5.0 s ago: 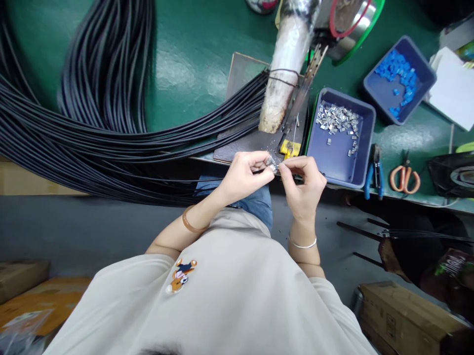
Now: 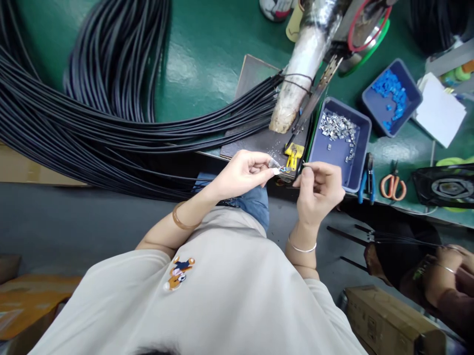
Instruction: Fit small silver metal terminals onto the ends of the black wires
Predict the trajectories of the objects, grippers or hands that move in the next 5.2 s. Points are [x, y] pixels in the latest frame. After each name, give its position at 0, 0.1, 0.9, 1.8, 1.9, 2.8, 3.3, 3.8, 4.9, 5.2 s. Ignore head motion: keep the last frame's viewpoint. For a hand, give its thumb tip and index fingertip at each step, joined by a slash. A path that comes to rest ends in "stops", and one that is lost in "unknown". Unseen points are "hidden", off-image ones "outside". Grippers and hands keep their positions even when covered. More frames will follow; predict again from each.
black cable with connector end: [262, 171] [263, 171] [262, 168] [263, 160] [263, 159] [268, 152] [267, 154] [266, 152] [265, 164] [263, 167]
left hand: [282, 173]/[268, 183] [281, 173]/[269, 183] [277, 171]/[276, 173] [279, 159]/[276, 165] [281, 158]/[278, 163] [290, 152]/[280, 156] [285, 156]/[278, 160] [284, 154]/[278, 159] [280, 166]/[275, 170] [279, 167]/[277, 171]
right hand: [299, 171]/[301, 165] [294, 174]/[293, 163] [282, 171]/[282, 172] [286, 169]/[287, 170] [287, 169]/[288, 170] [290, 162]/[290, 165] [288, 165]/[290, 168] [288, 162]/[290, 164] [307, 162]/[308, 157] [284, 167]/[284, 167]

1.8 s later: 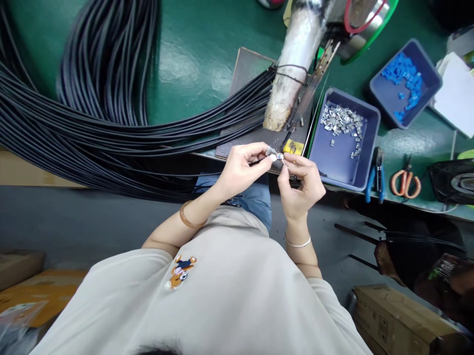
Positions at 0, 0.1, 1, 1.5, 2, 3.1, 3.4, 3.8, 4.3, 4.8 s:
left hand: [275, 158]/[272, 165] [277, 158]/[274, 163] [285, 151]/[276, 156] [281, 155]/[274, 160] [281, 153]/[273, 158] [276, 166]/[271, 171] [275, 167]/[273, 171] [277, 168]/[277, 169] [277, 160]/[271, 166] [282, 154]/[275, 158]
right hand: [283, 169]/[283, 170] [284, 169]/[285, 170] [286, 162]/[286, 164] [285, 165]/[287, 168] [284, 162]/[287, 163] [305, 161]/[306, 156] [281, 167]/[280, 166] [308, 166]/[310, 165] [283, 169]/[283, 169] [286, 162]/[285, 160]

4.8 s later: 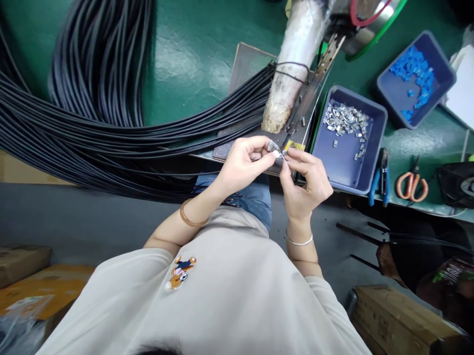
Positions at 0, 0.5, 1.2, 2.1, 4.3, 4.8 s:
black cable with connector end: [261, 156] [259, 158] [257, 172] [259, 157] hidden [255, 181]
thin silver solder wire: hidden hidden hidden hidden [323, 141] [332, 116]
left hand: [281, 157]/[274, 161] [281, 157]/[274, 163] [277, 172]/[274, 175] [279, 156]/[275, 163] unknown
right hand: [285, 165]/[284, 164] [283, 168]/[284, 170] [288, 168]/[288, 171] [284, 166]/[285, 166] [328, 176]/[325, 167] [316, 169]/[321, 163]

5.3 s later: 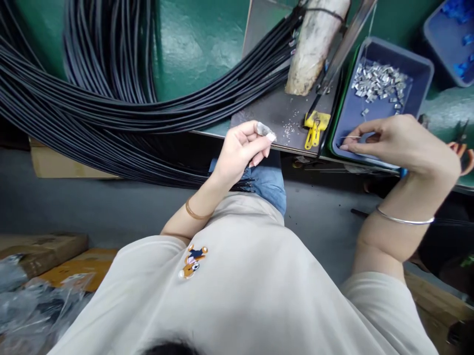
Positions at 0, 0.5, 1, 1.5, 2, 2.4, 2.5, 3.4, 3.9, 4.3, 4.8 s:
black cable with connector end: [257, 139] [279, 146] [279, 144] [279, 143] [280, 142] [285, 173] [274, 147] [279, 147] stops
thin silver solder wire: [361, 79] [367, 76] [352, 92] [348, 90] [351, 94] [356, 87] [351, 91] [342, 89] [344, 88] [341, 90] [341, 93]
left hand: [283, 136]/[272, 143] [302, 150]/[297, 152] [305, 141]/[294, 145] [310, 142]/[292, 144] [303, 141]/[290, 146] [313, 175]/[301, 183] [303, 146]/[295, 154] [307, 145]/[291, 154] [307, 145]/[291, 154] [308, 146]/[292, 154] [307, 152]/[294, 153]
right hand: [345, 151]/[350, 149] [387, 123]/[390, 117] [325, 146]/[324, 141] [312, 146]/[307, 142] [320, 153]/[321, 149] [352, 141]/[346, 142] [333, 143]/[329, 143] [328, 138]/[318, 142] [313, 139]/[304, 145] [313, 140]/[305, 147] [315, 143]/[310, 138]

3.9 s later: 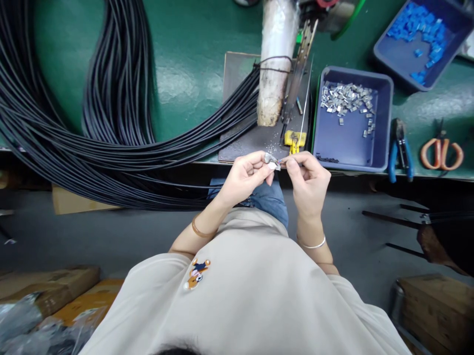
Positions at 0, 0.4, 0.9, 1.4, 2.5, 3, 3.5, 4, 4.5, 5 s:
black cable with connector end: [259, 169] [259, 169] [261, 171] [259, 169] [262, 178] [253, 176] [256, 165] [262, 165] stops
thin silver solder wire: [304, 116] [303, 118] [302, 120] [305, 125] [312, 131] [349, 81] [336, 66] [347, 80] [298, 115] [295, 125]
small silver metal terminal: hidden hidden hidden hidden hidden hidden [339, 121] [362, 120] [293, 154] [277, 160]
left hand: [281, 166]/[272, 173] [282, 167]/[272, 173] [284, 171]/[275, 172] [280, 166]/[272, 169] [286, 182]/[279, 179] [273, 174]/[269, 178] [276, 164]/[274, 166] [285, 166]/[277, 167] [284, 163]/[277, 165] [278, 162]/[270, 167]
right hand: [289, 159]/[283, 164] [288, 159]/[284, 165] [291, 162]/[286, 158] [284, 174]/[279, 164] [322, 165]/[325, 156] [356, 136]/[361, 138] [338, 122]/[344, 122] [357, 127]/[359, 130] [296, 161]/[297, 161] [281, 169]/[279, 168]

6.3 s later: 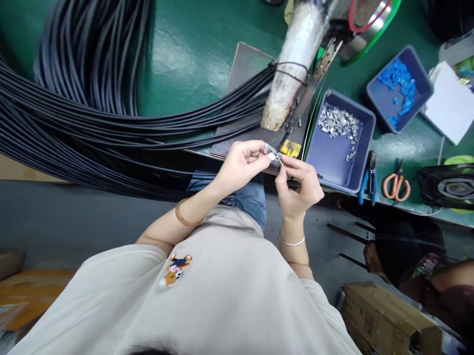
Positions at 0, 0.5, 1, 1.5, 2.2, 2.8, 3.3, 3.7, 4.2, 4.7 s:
left hand: [281, 159]/[272, 164] [280, 157]/[271, 162] [281, 155]/[273, 158] [279, 155]/[273, 157] [273, 154]/[270, 161] [273, 155]/[271, 164] [275, 154]/[275, 160] [272, 156]/[268, 165] [276, 159]/[267, 168] [276, 159]/[262, 168]

